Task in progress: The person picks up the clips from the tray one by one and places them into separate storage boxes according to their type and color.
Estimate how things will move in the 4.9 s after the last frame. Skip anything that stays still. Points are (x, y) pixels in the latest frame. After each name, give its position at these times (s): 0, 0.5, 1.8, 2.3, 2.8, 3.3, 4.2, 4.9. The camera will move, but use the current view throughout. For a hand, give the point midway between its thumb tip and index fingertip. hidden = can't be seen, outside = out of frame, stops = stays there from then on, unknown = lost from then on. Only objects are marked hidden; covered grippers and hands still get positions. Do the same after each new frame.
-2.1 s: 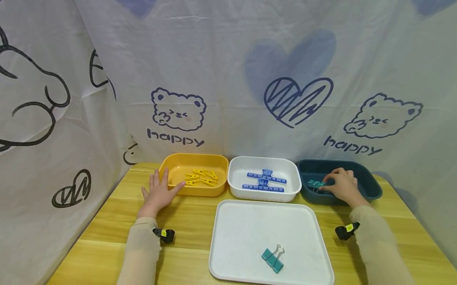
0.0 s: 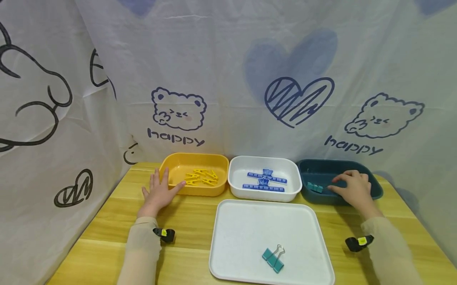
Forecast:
large teal binder clip: (273, 260) (273, 260) (273, 260) (273, 260) (273, 260) (272, 260) (277, 251) (279, 249)
right hand: (324, 183) (330, 189) (298, 228) (281, 250) (273, 261) (270, 261) (277, 251) (280, 249)

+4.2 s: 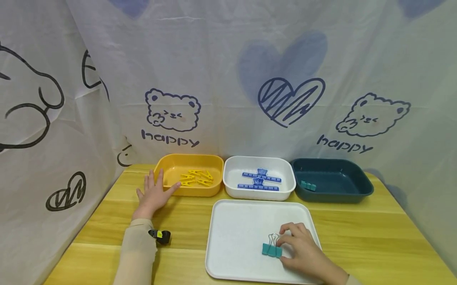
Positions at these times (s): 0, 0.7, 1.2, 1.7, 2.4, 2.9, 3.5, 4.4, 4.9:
large teal binder clip: (272, 249) (274, 248) (283, 237) (302, 221) (313, 200) (317, 187) (321, 177) (320, 177) (316, 177)
right hand: (273, 249) (275, 247) (284, 237) (302, 222) (313, 204) (317, 191) (321, 181) (319, 180) (315, 180)

